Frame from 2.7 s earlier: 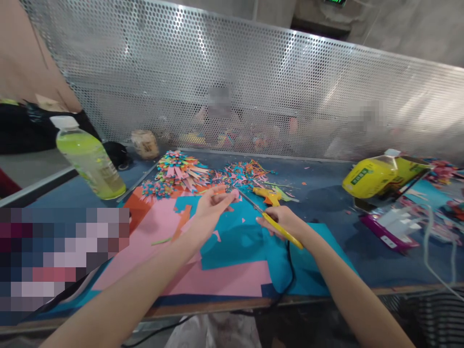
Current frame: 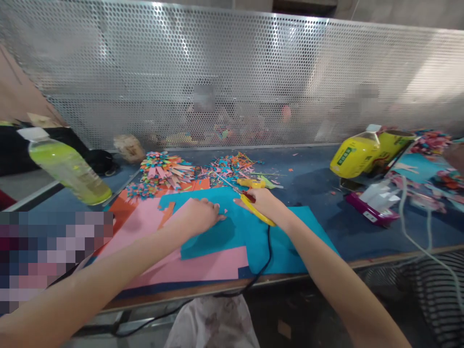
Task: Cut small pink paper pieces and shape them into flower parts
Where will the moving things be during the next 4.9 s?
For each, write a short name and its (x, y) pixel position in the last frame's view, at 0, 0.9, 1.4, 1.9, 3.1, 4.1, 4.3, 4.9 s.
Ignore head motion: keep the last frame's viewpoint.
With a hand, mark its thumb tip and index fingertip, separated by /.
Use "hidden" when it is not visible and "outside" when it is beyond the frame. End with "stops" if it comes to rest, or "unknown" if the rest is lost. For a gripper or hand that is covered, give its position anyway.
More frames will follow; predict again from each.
yellow-handled scissors: (246, 200) (254, 187) (254, 188) (254, 190) (252, 194) (247, 196) (247, 198) (243, 203)
small round pink paper piece: hidden hidden (216, 206) (216, 206) hidden (212, 196) (207, 190) (209, 188)
left hand: (223, 218)/(213, 213) (231, 212)/(228, 217) (221, 165)/(219, 161) (216, 189)/(218, 189) unknown
right hand: (235, 202)/(250, 206) (244, 188)/(255, 193) unknown

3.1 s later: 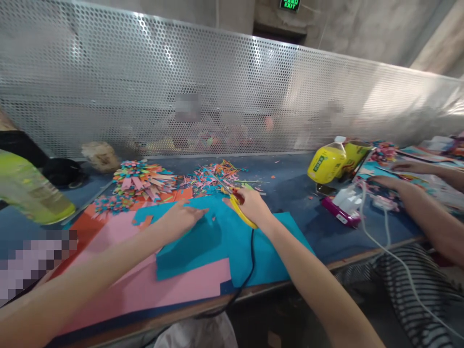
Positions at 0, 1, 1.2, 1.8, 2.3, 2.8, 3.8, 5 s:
yellow-handled scissors: (235, 203) (230, 205) (230, 207) (226, 213) (221, 219) stops
small round pink paper piece: hidden (193, 207) (187, 201) (189, 198) (189, 200) (192, 202) (189, 202) (187, 200)
right hand: (226, 201)/(236, 203) (221, 209)/(231, 205) (221, 210)/(228, 202) (216, 217)/(224, 211) (208, 226)/(213, 226) (208, 226)/(215, 226) (209, 227)/(214, 227) (210, 229)/(220, 230)

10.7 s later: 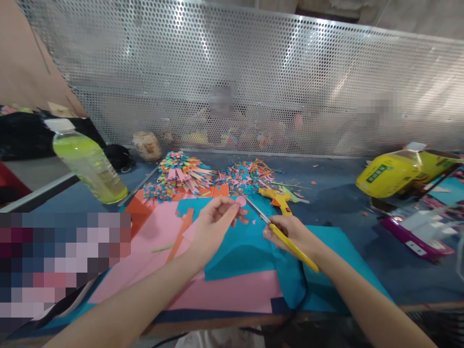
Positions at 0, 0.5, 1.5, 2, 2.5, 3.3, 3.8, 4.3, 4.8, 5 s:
left hand: (240, 204)/(238, 207) (241, 204)/(238, 205) (239, 205)/(238, 202) (237, 204)/(236, 200) (236, 200)/(234, 198) (242, 204)/(233, 199) (238, 202)/(231, 197) (240, 203)/(232, 199) (239, 200)/(230, 193) (241, 203)/(230, 195)

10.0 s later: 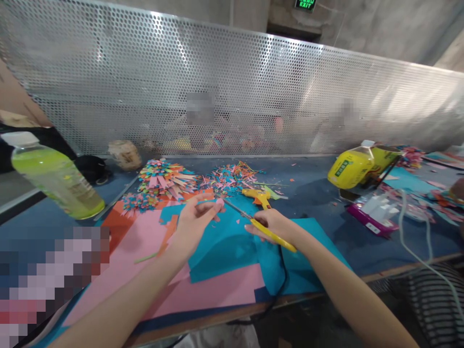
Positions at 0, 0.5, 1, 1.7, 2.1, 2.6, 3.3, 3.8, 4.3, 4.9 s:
yellow-handled scissors: (256, 223) (255, 223) (256, 223) (256, 223) (256, 222) (256, 222) (256, 218) (255, 213) (254, 207) (256, 204)
small round pink paper piece: (220, 202) (222, 204) (221, 204) (222, 204) (220, 201) (222, 203) (219, 202) (218, 204) (236, 218) (244, 214)
left hand: (222, 204)/(214, 196) (223, 206)/(216, 199) (223, 206)/(216, 198) (223, 206)/(217, 200) (220, 203)/(212, 198) (222, 206)/(214, 201) (220, 204)/(217, 199) (222, 207)/(221, 205) (233, 218)/(233, 214) (243, 249)/(248, 221)
right hand: (244, 229)/(257, 234) (245, 228)/(259, 234) (244, 228)/(257, 234) (245, 227)/(258, 234) (246, 227)/(258, 233) (245, 228)/(259, 232) (246, 225)/(261, 230) (244, 218)/(262, 222) (237, 219)/(244, 210) (241, 216)/(247, 207)

